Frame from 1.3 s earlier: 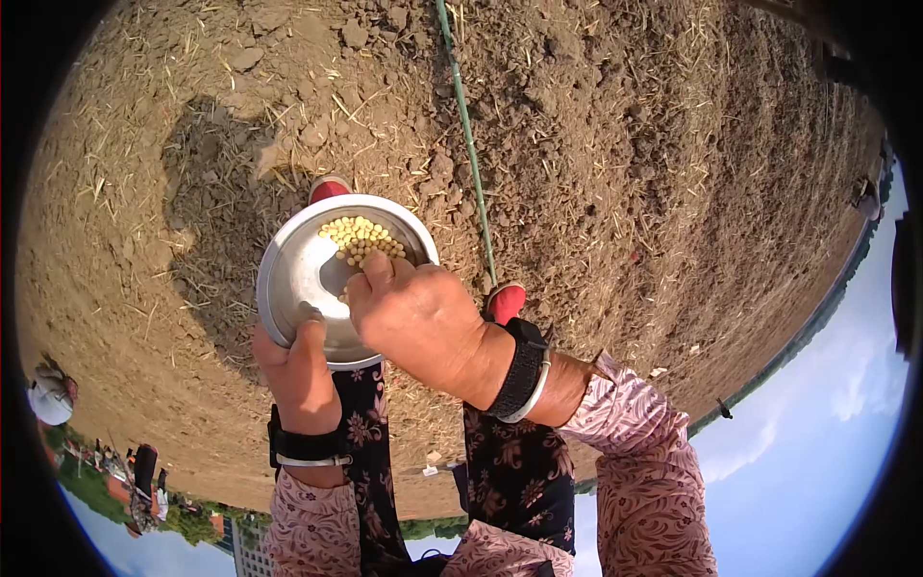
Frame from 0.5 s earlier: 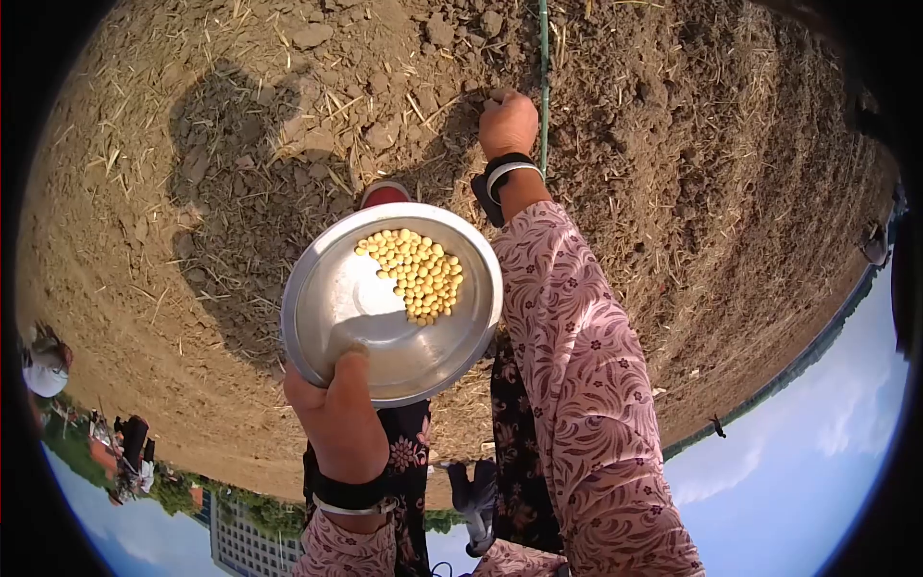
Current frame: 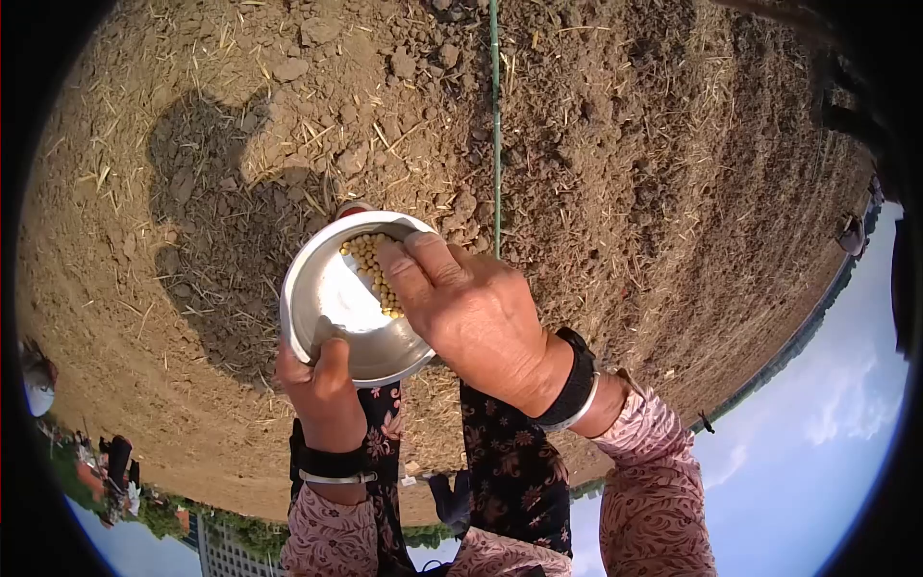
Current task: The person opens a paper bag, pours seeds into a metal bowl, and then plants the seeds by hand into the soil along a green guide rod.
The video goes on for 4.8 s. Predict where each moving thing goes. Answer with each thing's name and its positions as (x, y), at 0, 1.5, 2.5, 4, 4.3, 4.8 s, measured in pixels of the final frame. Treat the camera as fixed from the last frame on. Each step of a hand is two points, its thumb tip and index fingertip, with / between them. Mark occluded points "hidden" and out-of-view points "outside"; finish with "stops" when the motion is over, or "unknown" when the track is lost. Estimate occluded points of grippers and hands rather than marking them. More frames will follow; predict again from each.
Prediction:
metal bowl of yellow seeds: (365, 299) (333, 269) (373, 292) hidden hidden hidden
left hand: (343, 336)/(339, 315) (296, 317)/(290, 281) (341, 335)/(332, 300) unknown
right hand: (421, 288)/(395, 253) (398, 59)/(419, 57) (472, 161)/(469, 155) unknown

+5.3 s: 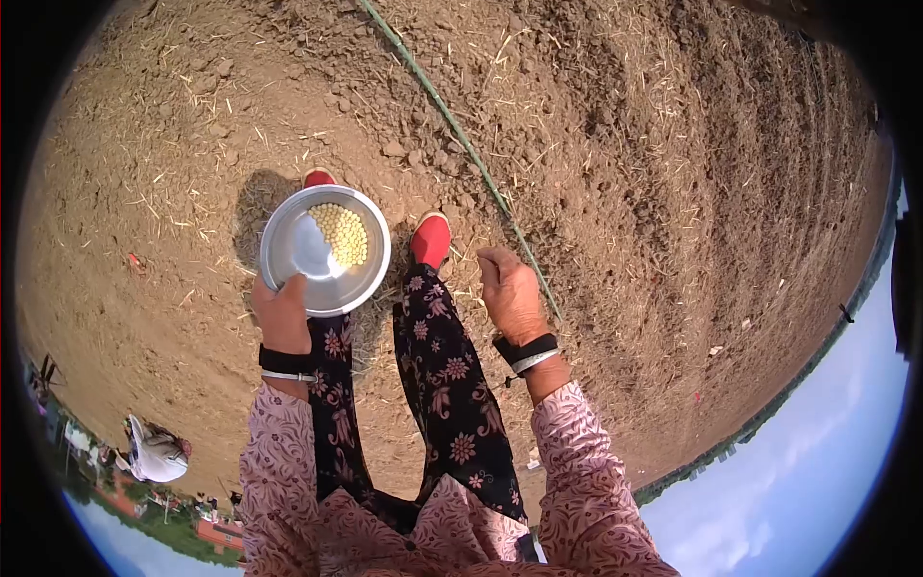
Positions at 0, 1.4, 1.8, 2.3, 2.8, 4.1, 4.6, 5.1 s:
metal bowl of yellow seeds: (325, 250) (310, 221) (321, 229) stops
left hand: (299, 277)/(291, 249) (289, 238)/(288, 229) (296, 243)/(298, 226) stops
right hand: (484, 260)/(483, 257) (427, 186)/(427, 179) (335, 233)/(334, 207) (437, 195)/(439, 192) (424, 188)/(427, 183) (412, 186)/(415, 185) (413, 188)/(416, 184) (340, 237)/(337, 225)

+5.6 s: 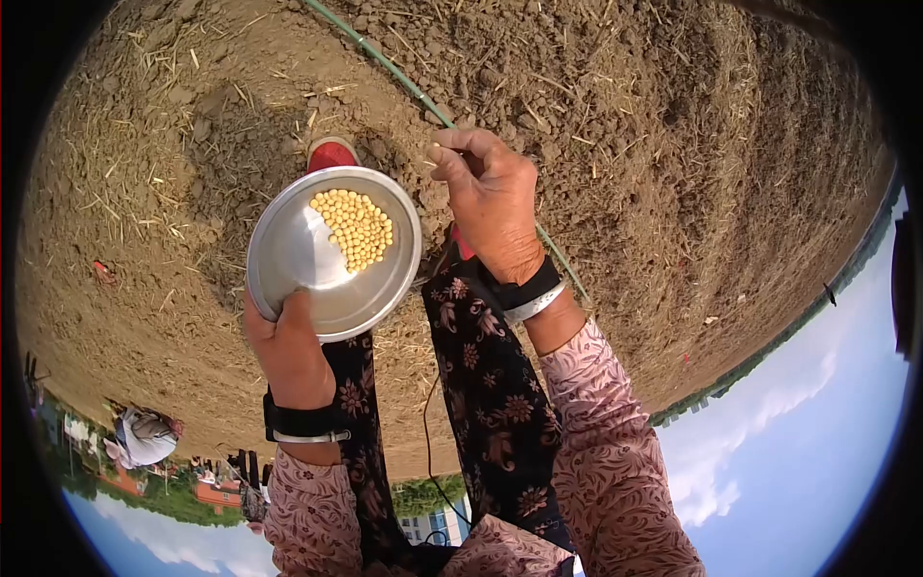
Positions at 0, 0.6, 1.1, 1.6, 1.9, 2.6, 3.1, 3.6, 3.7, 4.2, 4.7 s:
metal bowl of yellow seeds: (333, 254) (320, 253) (322, 251) (327, 247) (320, 246) (260, 237) (251, 237) (254, 236) (250, 237) (205, 234) (211, 230)
left hand: (301, 286)/(287, 254) (292, 295)/(283, 271) (288, 286)/(279, 259) (295, 281)/(279, 249) (282, 285)/(273, 252) (242, 284)/(231, 260) (233, 283)/(228, 263) (230, 279)/(222, 247) (226, 280)/(218, 250) (188, 280)/(186, 247) (194, 282)/(196, 260)
right hand: (437, 157)/(441, 147) (418, 112)/(418, 109) (418, 110)/(419, 103) (372, 216)/(358, 194) (344, 230)/(344, 226) (343, 54)/(352, 51) (358, 54)/(366, 49) (263, 214)/(254, 193) (276, 223)/(270, 212) (250, 42)/(262, 34) (292, 5)/outside

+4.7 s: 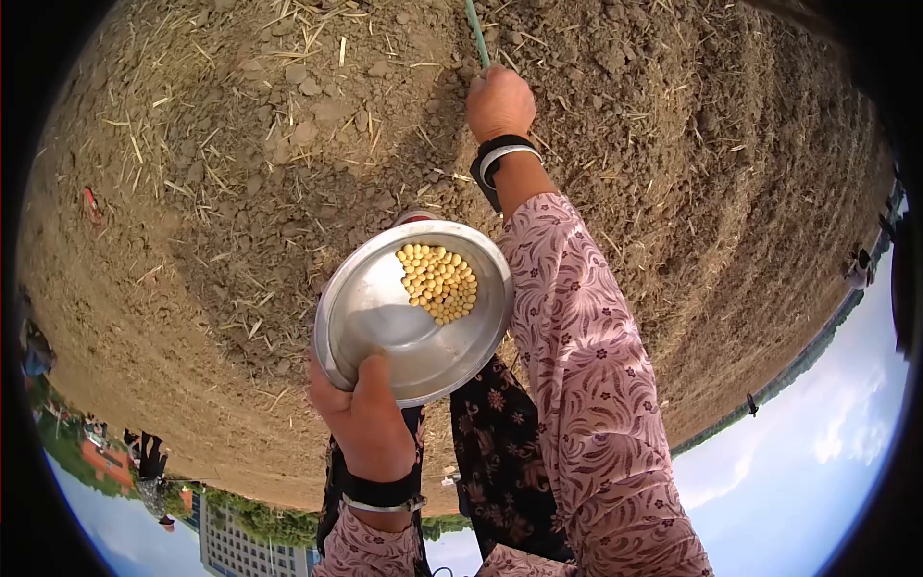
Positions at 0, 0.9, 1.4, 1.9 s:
metal bowl of yellow seeds: (412, 313) (405, 301) (381, 293) (385, 294)
left hand: (376, 357)/(376, 333) (372, 346)/(355, 308) (347, 340)/(328, 300) (346, 345)/(328, 303)
right hand: (476, 80)/(484, 81) (436, 297)/(441, 297) (489, 8)/(487, 11) outside

